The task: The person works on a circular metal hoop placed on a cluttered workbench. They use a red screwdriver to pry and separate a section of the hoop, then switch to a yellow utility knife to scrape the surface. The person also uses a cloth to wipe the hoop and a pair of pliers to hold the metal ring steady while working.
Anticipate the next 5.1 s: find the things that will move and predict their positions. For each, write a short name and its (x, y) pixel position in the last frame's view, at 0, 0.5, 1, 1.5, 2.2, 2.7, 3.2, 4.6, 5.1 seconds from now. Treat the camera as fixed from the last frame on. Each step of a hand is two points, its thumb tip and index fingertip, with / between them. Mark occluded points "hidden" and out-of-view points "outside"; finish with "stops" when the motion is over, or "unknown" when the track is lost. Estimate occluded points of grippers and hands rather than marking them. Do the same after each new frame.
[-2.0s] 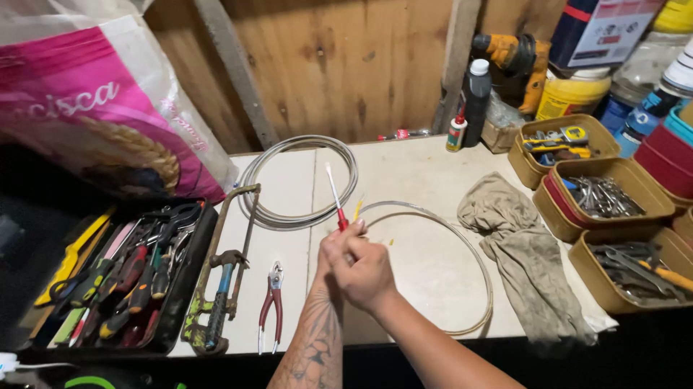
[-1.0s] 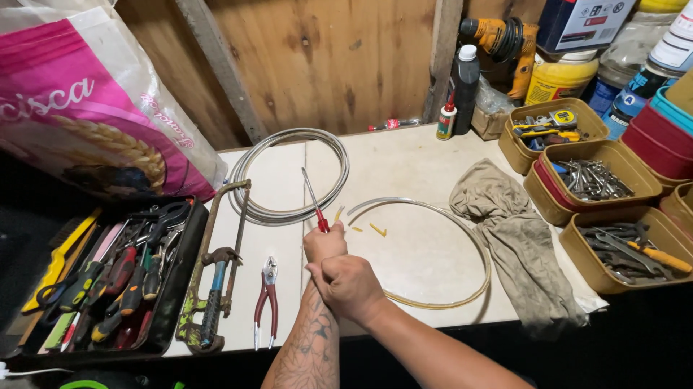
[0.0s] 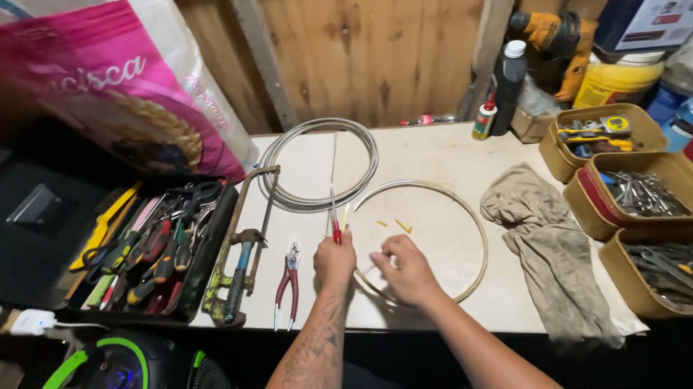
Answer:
red screwdriver: (336, 225) (378, 198) stops
metal hoop with yellowish coating: (416, 243) (405, 236) (405, 236) (405, 236) (405, 236) (405, 236) (405, 236) (400, 240) (400, 239)
yellow utility knife: (585, 137) (585, 137) (585, 137) (585, 137) hidden hidden (555, 126) (331, 318) (333, 325)
left hand: (346, 233)/(343, 245) (305, 252)/(296, 240) (294, 256)/(304, 275) (334, 299)/(287, 242) (313, 284)/(299, 267) (303, 311)/(294, 298) (338, 278)/(333, 273) (330, 329)/(335, 312) (339, 340)/(345, 316)
right hand: (372, 256)/(386, 261) (437, 245)/(432, 235) outside (558, 182)/(592, 134) (552, 156)/(565, 129) unknown

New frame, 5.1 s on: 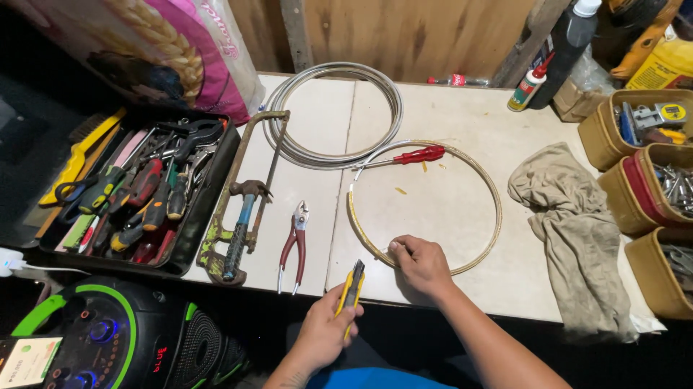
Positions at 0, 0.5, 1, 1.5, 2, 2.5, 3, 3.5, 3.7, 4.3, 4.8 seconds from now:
yellow utility knife: (350, 294) (345, 281) (372, 282) (371, 273) (336, 249) (297, 236) (299, 283) (374, 277) (442, 272) (692, 302) (691, 277)
left hand: (351, 308)/(357, 283) (342, 279)/(332, 316) (377, 302)/(360, 300) (373, 288)/(363, 299) (343, 265)/(333, 267) (310, 250)/(309, 255) (309, 292)/(295, 301) (382, 307)/(363, 267) (406, 274)/(401, 276) (370, 292)/(363, 271) (347, 283)/(338, 265)
right hand: (395, 244)/(392, 248) (395, 244)/(392, 249) (395, 244)/(396, 247) (396, 244)/(396, 248) (415, 233)/(411, 239) (362, 285)/(362, 269) (382, 275)/(382, 274) (398, 267)/(386, 280) (453, 255)/(438, 259) outside/(680, 269) (534, 230)/(534, 229)

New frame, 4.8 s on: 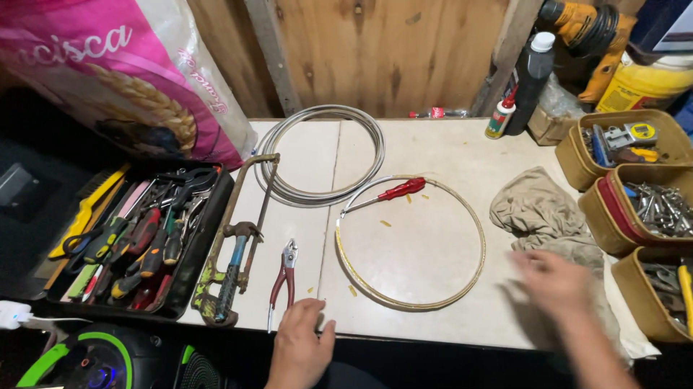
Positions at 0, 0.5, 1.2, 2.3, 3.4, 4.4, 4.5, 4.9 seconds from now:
red screwdriver: (384, 197) (383, 197) (556, 196) outside (608, 235) (317, 272) (312, 273) (286, 259)
metal hoop with yellowish coating: (410, 242) (410, 242) (407, 244) (233, 267) (430, 278) (431, 260) stops
dirty beige cloth: (549, 243) (549, 243) (549, 243) (364, 367) (566, 274) stops
left hand: (332, 322)/(325, 303) (347, 327)/(345, 310) (394, 311)/(402, 301) outside (419, 350)/(425, 341) (320, 306)/(319, 279) (319, 307)/(315, 280) (291, 293)/(282, 265)
right hand: (517, 256)/(519, 255) (412, 197)/(395, 180) (540, 215)/(544, 208) outside (591, 251)/(598, 237) (427, 318)/(427, 319) (411, 317)/(410, 313) (376, 300)/(375, 296)

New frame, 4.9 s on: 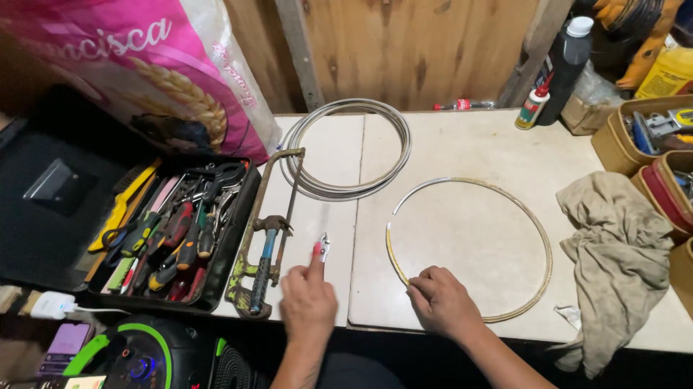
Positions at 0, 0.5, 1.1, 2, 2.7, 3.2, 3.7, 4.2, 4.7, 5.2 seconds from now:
red screwdriver: (317, 250) (295, 261) (295, 261) (295, 261) (295, 261) (295, 261) (295, 261) (295, 261) (299, 261) (377, 319)
red-handled pliers: (323, 255) (315, 271) stops
left hand: (326, 283)/(315, 254) (337, 301)/(324, 280) (332, 305)/(333, 290) (332, 305)/(334, 291) (333, 305)/(334, 292) (334, 306)/(334, 293) (333, 306)/(334, 293) (320, 295)/(316, 280) (295, 285)/(287, 263) (368, 337)/(368, 323)
right hand: (411, 290)/(409, 286) (410, 297)/(408, 285) (450, 314)/(448, 311) (451, 310)/(448, 308) (451, 310)/(449, 309) (451, 310)/(449, 310) (451, 311)/(448, 309) (450, 311)/(448, 310) (442, 316)/(442, 303) (435, 306)/(431, 301)

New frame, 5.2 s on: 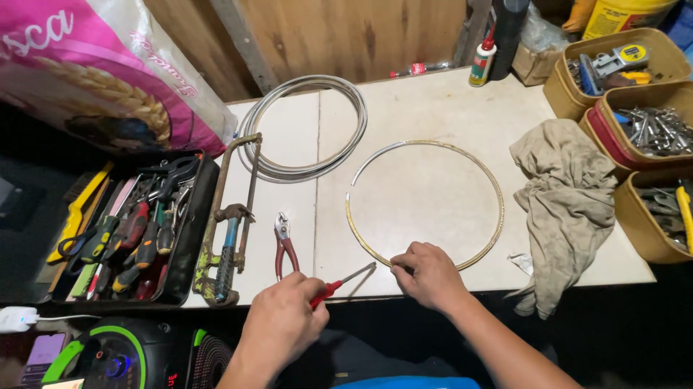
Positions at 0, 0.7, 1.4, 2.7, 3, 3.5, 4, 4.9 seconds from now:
red screwdriver: (332, 287) (359, 268) (338, 277) (332, 276) (345, 276) (340, 273) (318, 255) (307, 236)
metal hoop with yellowish coating: (424, 207) (426, 207) (424, 206) (420, 207) (419, 207) (420, 207) (417, 207) (407, 192)
left hand: (322, 304)/(323, 292) (343, 287)/(341, 284) (326, 287)/(324, 282) (321, 295)/(319, 287) (331, 295)/(327, 286) (327, 291)/(325, 275) (305, 277)/(307, 271) (303, 257)/(302, 262)
right hand: (395, 268)/(391, 264) (395, 269)/(392, 265) (393, 268)/(391, 263) (393, 268)/(386, 261) (390, 268)/(385, 262) (391, 277)/(393, 258) (480, 236)/(480, 227) (444, 255)/(439, 255)

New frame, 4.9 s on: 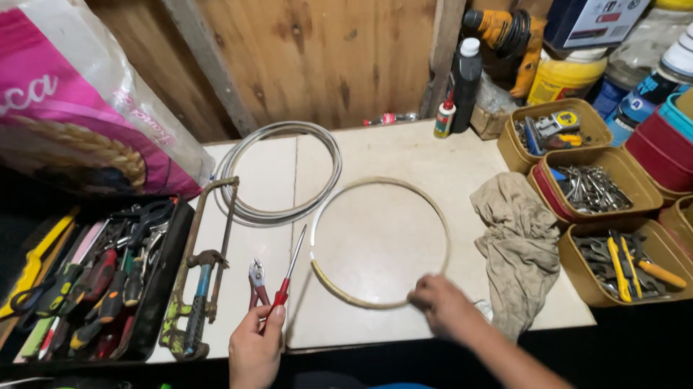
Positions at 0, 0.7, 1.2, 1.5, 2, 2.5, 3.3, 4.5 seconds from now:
red screwdriver: (284, 287) (305, 289) (310, 328) (309, 292) (314, 291) (302, 293) (279, 278) (279, 278)
metal hoop with yellowish coating: (380, 242) (397, 250) (395, 249) (387, 247) (384, 246) stops
left hand: (279, 310)/(278, 313) (304, 307)/(304, 310) (306, 345)/(308, 352) (319, 314)/(311, 314) (322, 313)/(318, 313) (315, 310)/(318, 313) (307, 328)/(269, 295) outside/(355, 336)
right hand: (414, 301)/(410, 302) (389, 316)/(386, 308) (394, 312)/(387, 309) (399, 309)/(386, 306) (398, 307)/(387, 306) (396, 307)/(386, 306) (330, 361)/(319, 357) (315, 380)/(313, 360)

